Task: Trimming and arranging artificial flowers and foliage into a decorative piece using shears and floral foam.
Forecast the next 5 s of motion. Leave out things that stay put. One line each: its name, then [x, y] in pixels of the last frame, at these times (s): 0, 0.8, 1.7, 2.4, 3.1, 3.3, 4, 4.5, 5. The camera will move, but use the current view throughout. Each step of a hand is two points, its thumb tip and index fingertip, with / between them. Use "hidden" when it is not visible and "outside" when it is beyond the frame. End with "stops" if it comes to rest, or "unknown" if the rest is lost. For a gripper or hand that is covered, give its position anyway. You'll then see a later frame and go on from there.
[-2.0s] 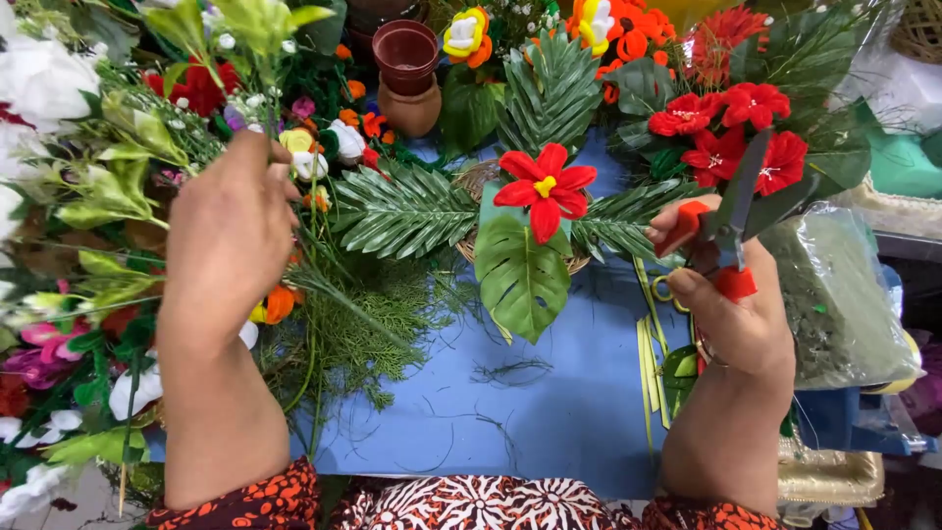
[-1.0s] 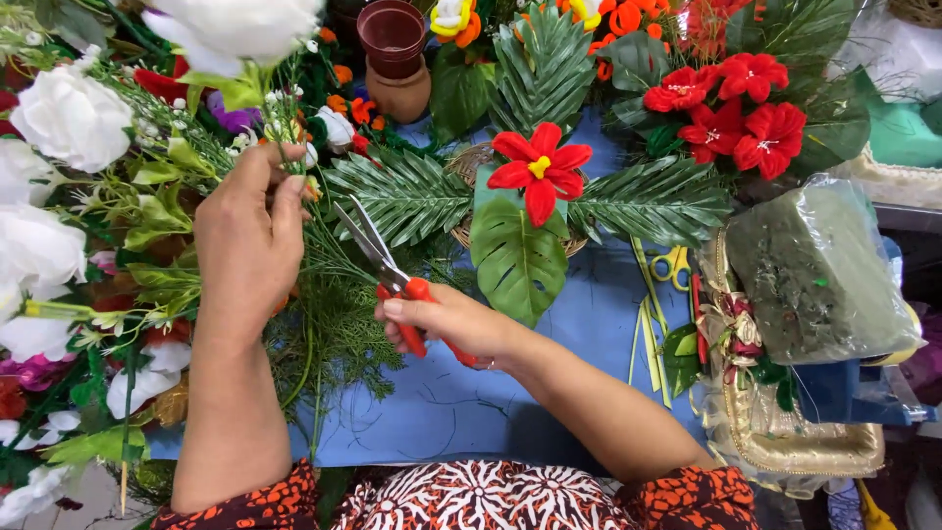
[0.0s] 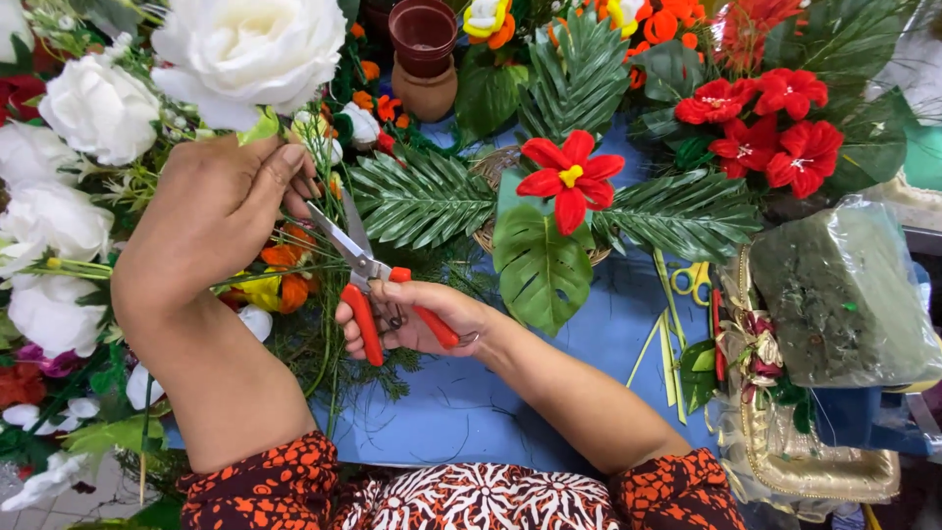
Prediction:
bunch of artificial white roses: [169, 169] [198, 173] [192, 173] [203, 159] [211, 149] [197, 159] [205, 193] [202, 198] [204, 205]
left hand: [296, 155]/[306, 189] [331, 173]/[316, 211] [320, 140]/[307, 195] [323, 130]/[309, 171] [337, 130]/[317, 154] [339, 133]/[322, 165] [330, 168]/[330, 200] [308, 168]/[325, 170] [310, 176]/[333, 185]
right hand: [381, 287]/[340, 317] [394, 271]/[338, 298] [392, 271]/[329, 302] [405, 279]/[336, 285] [394, 293]/[341, 288] [398, 290]/[342, 290] [398, 294]/[348, 304] [399, 290]/[348, 301] [397, 273]/[344, 298]

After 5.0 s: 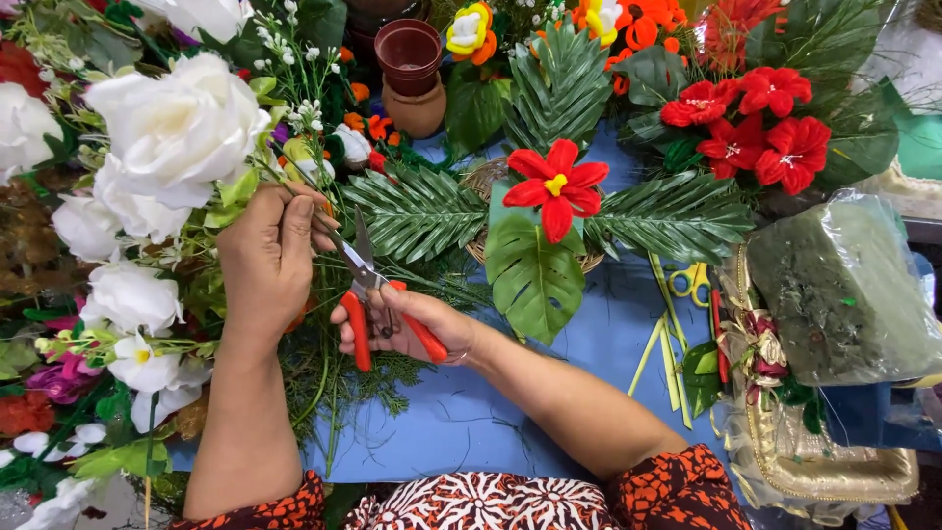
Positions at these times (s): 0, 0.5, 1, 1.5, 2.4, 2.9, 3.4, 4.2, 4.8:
bunch of artificial white roses: [191, 228] [186, 219] [187, 220] [192, 217] [182, 223] [177, 224] [174, 220] [173, 220] [188, 252]
left hand: [294, 195]/[318, 203] [290, 200]/[322, 209] [288, 200]/[323, 214] [295, 202]/[326, 227] [292, 201]/[327, 218] [289, 202]/[325, 219] [280, 196]/[319, 210] [284, 197]/[323, 211] [298, 217]/[323, 222]
right hand: [387, 286]/[337, 313] [370, 303]/[336, 312] [367, 306]/[342, 317] [368, 299]/[344, 313] [374, 312]/[341, 318] [376, 310]/[336, 313] [370, 321]/[343, 319] [365, 324]/[354, 330] [370, 317]/[357, 334]

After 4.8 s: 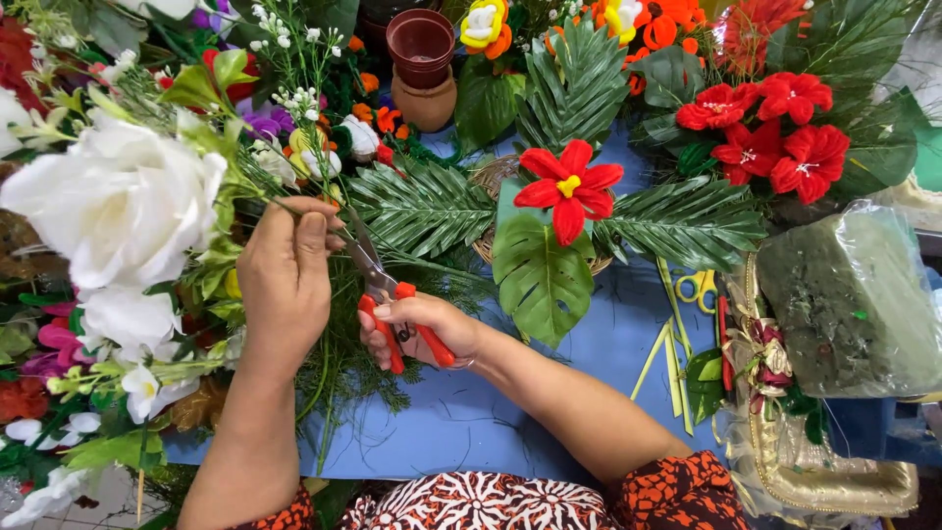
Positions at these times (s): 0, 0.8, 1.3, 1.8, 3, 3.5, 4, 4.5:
red-handled shears: [381, 287] [380, 291] [380, 293] [370, 305] [359, 326] [381, 324] [375, 352] [379, 286]
bunch of artificial white roses: [191, 243] [162, 263] [168, 299] [136, 283] [155, 236] [223, 185] [251, 185] [204, 188]
left hand: [305, 210]/[330, 215] [378, 341]/[340, 312] [340, 272]/[322, 251] [290, 263]/[319, 263] [268, 257]/[251, 225] [382, 190]/[377, 186] [375, 262]/[363, 277] [341, 232]/[316, 201]
right hand: [374, 314]/[360, 331] [372, 316]/[367, 331] [369, 323]/[367, 333] [362, 337]/[365, 350] [347, 357]/[345, 376] [363, 348]/[337, 360] [372, 358]/[356, 326] [367, 295]/[340, 318]

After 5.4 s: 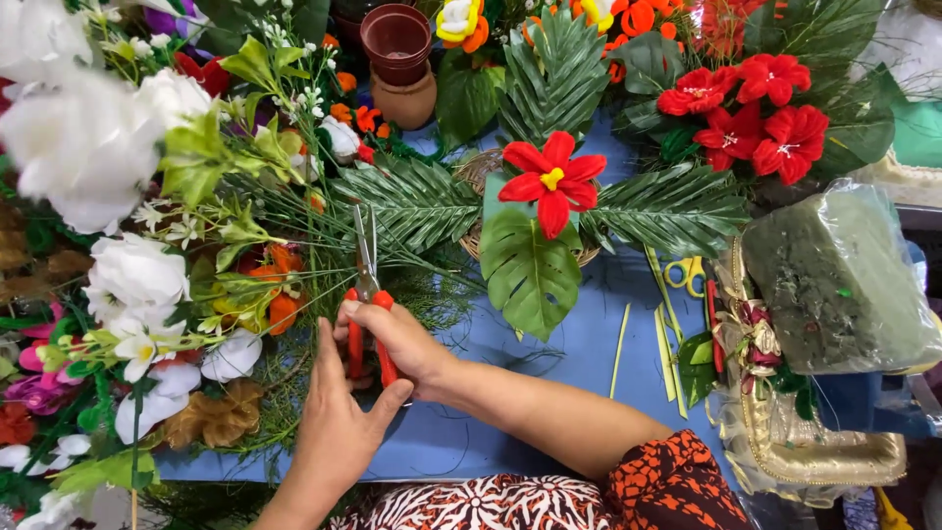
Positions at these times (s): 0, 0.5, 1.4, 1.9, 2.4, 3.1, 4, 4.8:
red-handled shears: [368, 291] [364, 295] [363, 284] [369, 273] [369, 275] [371, 278] [374, 281] [380, 272]
left hand: [405, 383]/[321, 320] [399, 385]/[360, 351] [415, 368]/[382, 339] [422, 362]/[382, 329] [420, 366]/[381, 340] [427, 362]/[409, 331] [426, 361]/[381, 307] [412, 356]/[384, 308]
right hand: [343, 302]/[340, 327] [337, 312]/[349, 331] [342, 293]/[343, 310] [344, 279]/[345, 300] [337, 288]/[360, 308] [342, 307]/[354, 302] [355, 315]/[367, 316] [360, 307]/[373, 311]

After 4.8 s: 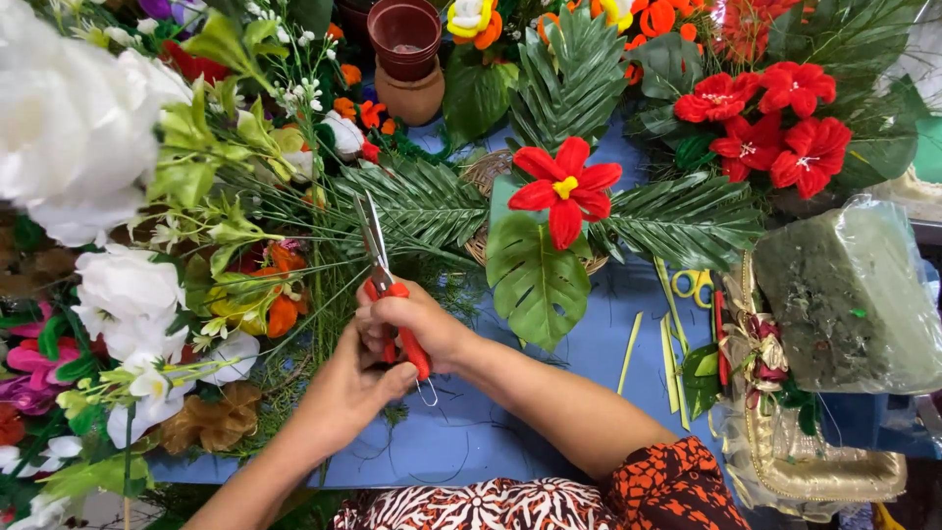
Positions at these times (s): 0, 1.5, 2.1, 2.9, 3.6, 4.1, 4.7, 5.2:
red-handled shears: [383, 280] [400, 306] [373, 310] [455, 352] stops
bunch of artificial white roses: [191, 211] [228, 204] [180, 219] [191, 236] [212, 270] [189, 227] [159, 221] [205, 110]
left hand: [413, 366]/[385, 313] [381, 233]/[373, 246] [302, 197]/[326, 207] [316, 208]/[339, 212] [388, 308]/[328, 294] [387, 323]/[384, 298] [368, 285]/[375, 274] [358, 224]/[327, 192]
right hand: [361, 315]/[375, 319] [375, 299]/[369, 310] [352, 333]/[345, 338] [419, 396]/[434, 311] [370, 283]/[383, 261] [388, 239]/[383, 233] [338, 268]/[331, 260] [351, 210]/[352, 195]

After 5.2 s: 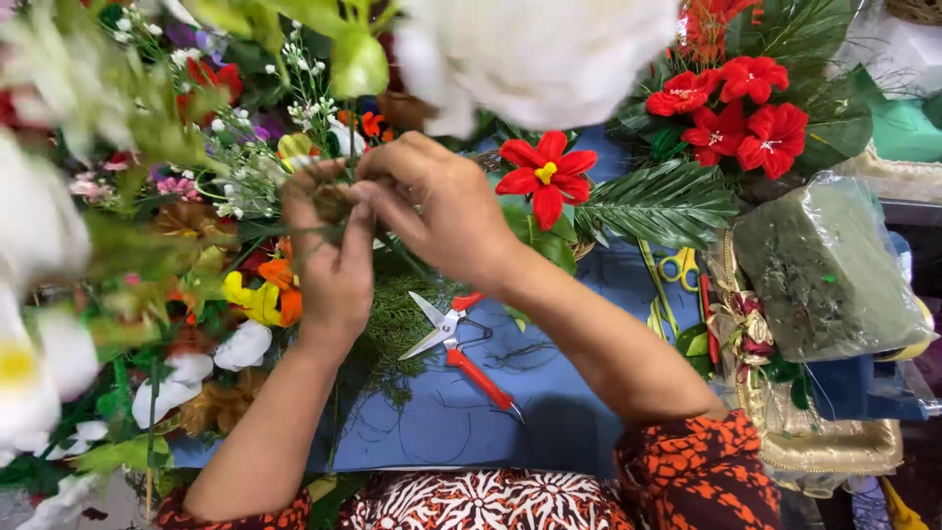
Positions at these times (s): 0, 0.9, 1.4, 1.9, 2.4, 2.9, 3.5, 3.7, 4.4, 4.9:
bunch of artificial white roses: [235, 103] [329, 58] [355, 28] [367, 41] [409, 36] [434, 42] [437, 34] [414, 19] [298, 41] [263, 64]
left hand: [365, 201]/[338, 174] [372, 163]/[362, 156] [398, 122]/[402, 115] [417, 116]/[424, 111] [429, 148]/[415, 136] [440, 181]/[428, 157] [431, 194]/[433, 153] [418, 150]/[417, 141] [390, 122]/[373, 101] [427, 159]/[417, 126]
right hand: [359, 185]/[360, 173] [406, 113]/[407, 120] [455, 49]/[458, 65] [433, 64]/[439, 66] [508, 142]/[511, 140] [523, 186]/[519, 184] [494, 244]/[490, 252] [477, 226]/[478, 231] [445, 92]/[466, 113] [507, 150]/[493, 170]

